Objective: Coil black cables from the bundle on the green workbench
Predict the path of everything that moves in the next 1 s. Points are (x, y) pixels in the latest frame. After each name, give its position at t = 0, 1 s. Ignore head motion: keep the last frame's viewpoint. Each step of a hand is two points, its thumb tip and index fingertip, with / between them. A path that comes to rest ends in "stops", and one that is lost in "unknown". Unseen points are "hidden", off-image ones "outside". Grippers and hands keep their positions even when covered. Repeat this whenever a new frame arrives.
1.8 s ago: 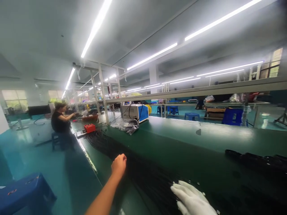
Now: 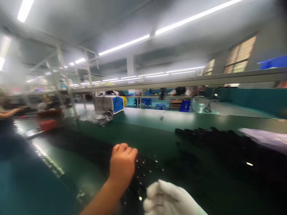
left hand: (132, 151)/(137, 155) (167, 193)/(168, 201)

